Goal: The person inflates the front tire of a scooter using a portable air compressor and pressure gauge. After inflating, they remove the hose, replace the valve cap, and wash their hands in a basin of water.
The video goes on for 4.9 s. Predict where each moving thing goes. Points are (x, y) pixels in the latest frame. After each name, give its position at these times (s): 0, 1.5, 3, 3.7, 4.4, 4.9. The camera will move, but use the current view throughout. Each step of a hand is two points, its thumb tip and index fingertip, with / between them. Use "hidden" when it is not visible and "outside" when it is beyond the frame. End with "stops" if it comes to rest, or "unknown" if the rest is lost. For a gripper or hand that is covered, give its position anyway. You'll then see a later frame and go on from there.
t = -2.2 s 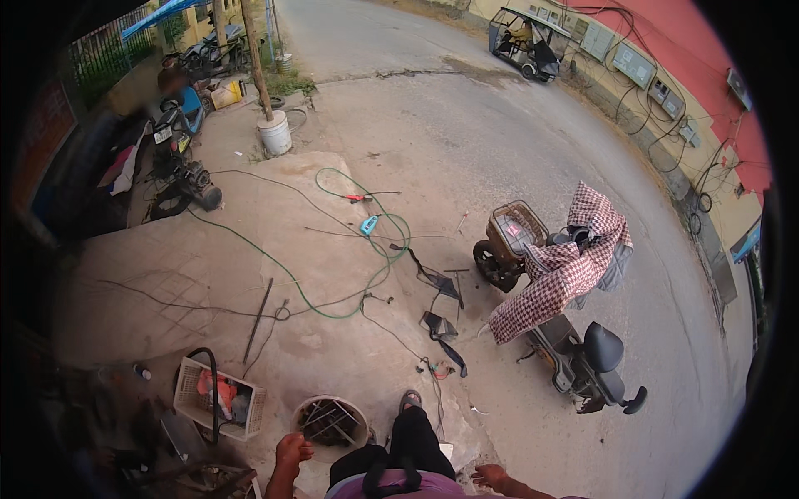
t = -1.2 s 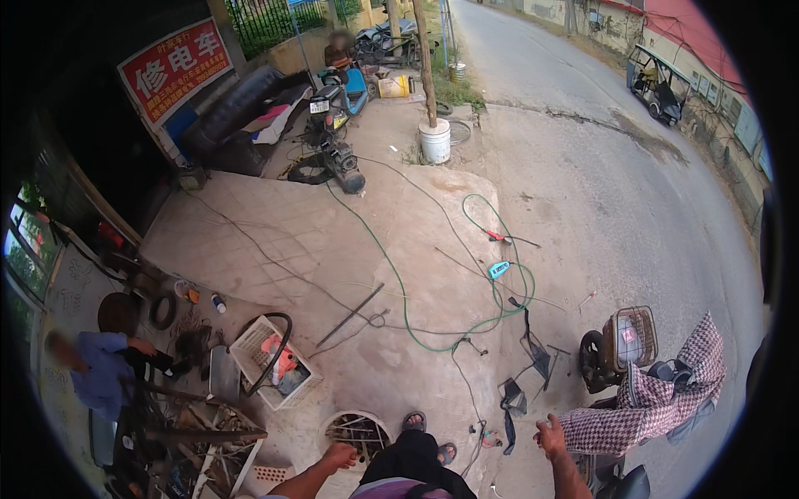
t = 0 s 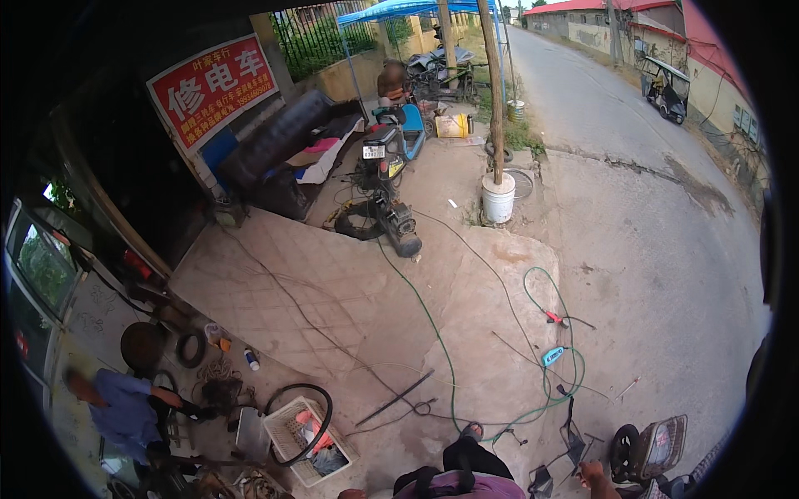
left hand: (361, 493)/(365, 492) (378, 438)/(377, 440) (373, 427)/(374, 430) (385, 420)/(387, 423) (385, 432)/(386, 434) (377, 459)/(379, 462)
right hand: (581, 465)/(581, 467) (577, 447)/(577, 448) (602, 418)/(612, 413) (606, 430)/(604, 429) (640, 334)/(639, 330) (571, 464)/(572, 462)

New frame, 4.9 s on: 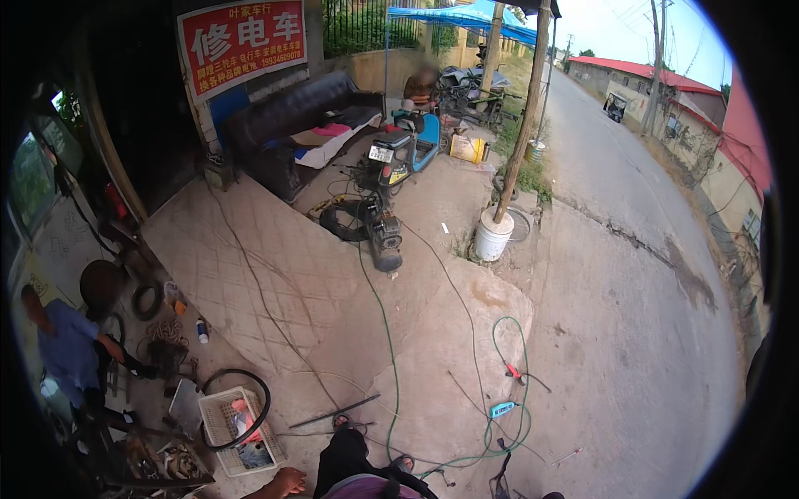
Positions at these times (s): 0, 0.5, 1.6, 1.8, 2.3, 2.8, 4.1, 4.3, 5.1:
left hand: (304, 474)/(305, 476) (325, 452)/(325, 454) (303, 458)/(304, 461) (289, 463)/(294, 465) (315, 380)/(316, 383) (309, 403)/(310, 407) (359, 294)/(357, 300) (373, 267)/(373, 273) (378, 239)/(377, 246)
right hand: outside (515, 495)/(508, 493) (484, 490)/(478, 490) (473, 471)/(472, 479) (495, 423)/(497, 429) (487, 402)/(489, 406) (490, 320)/(493, 320) (507, 292)/(505, 295) (484, 213)/(486, 214)

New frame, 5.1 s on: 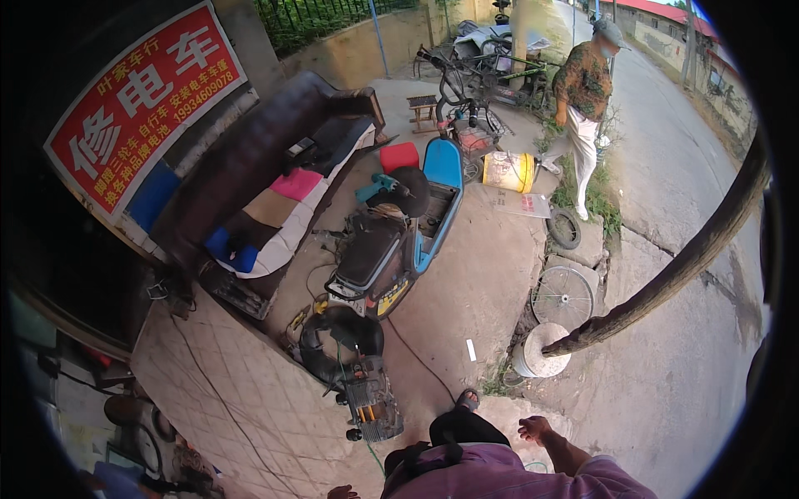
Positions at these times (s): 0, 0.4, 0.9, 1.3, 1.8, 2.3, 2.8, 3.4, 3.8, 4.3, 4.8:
teal cordless drill: (377, 186) (377, 186) (377, 186) (377, 186) (377, 186) (376, 183) (351, 215) (281, 265) (222, 279) (215, 285) (216, 285)
left hand: (347, 491)/(349, 488) (365, 445)/(367, 446) (362, 342)/(363, 347) (364, 365)/(365, 370) (404, 349)/(406, 352) (403, 314)/(406, 320) (338, 245)/(352, 246) (292, 287)/(301, 286) (228, 286)/(233, 284) (220, 283)/(225, 287) (229, 282)/(227, 291)
right hand: (518, 423)/(521, 426) (523, 350)/(523, 356) (525, 336)/(528, 339) (488, 256)/(489, 260) (407, 200)/(413, 188) (398, 192)/(403, 197) (385, 220)/(386, 219) (364, 199)/(366, 191) (389, 196)/(391, 184) stops

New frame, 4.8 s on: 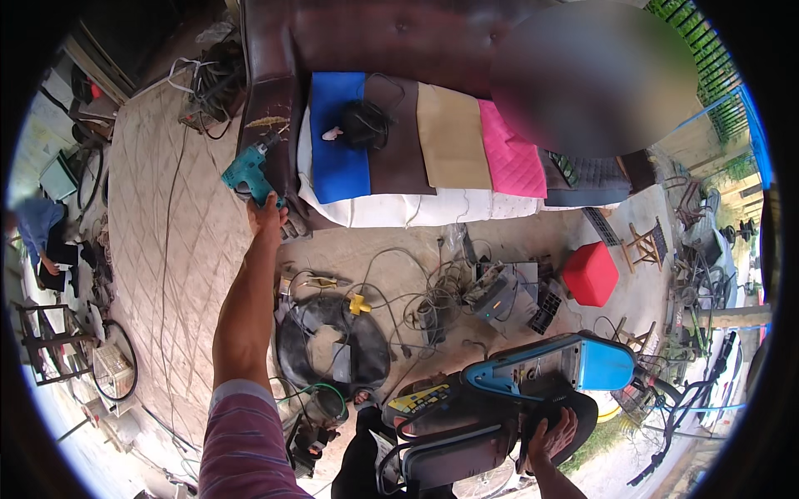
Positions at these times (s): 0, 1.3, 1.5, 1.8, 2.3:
blue and black electric scooter: (514, 409) (508, 416) (503, 417) (497, 419) (492, 422)
left hand: (272, 190)/(260, 193) (399, 435)/(388, 434) (396, 434)/(385, 437) (390, 436)/(383, 438) (372, 439)/(372, 436)
right hand: (546, 420)/(567, 410) (546, 422)/(563, 406) (552, 422)/(557, 407) (535, 426)/(535, 417) (535, 425)/(531, 415)

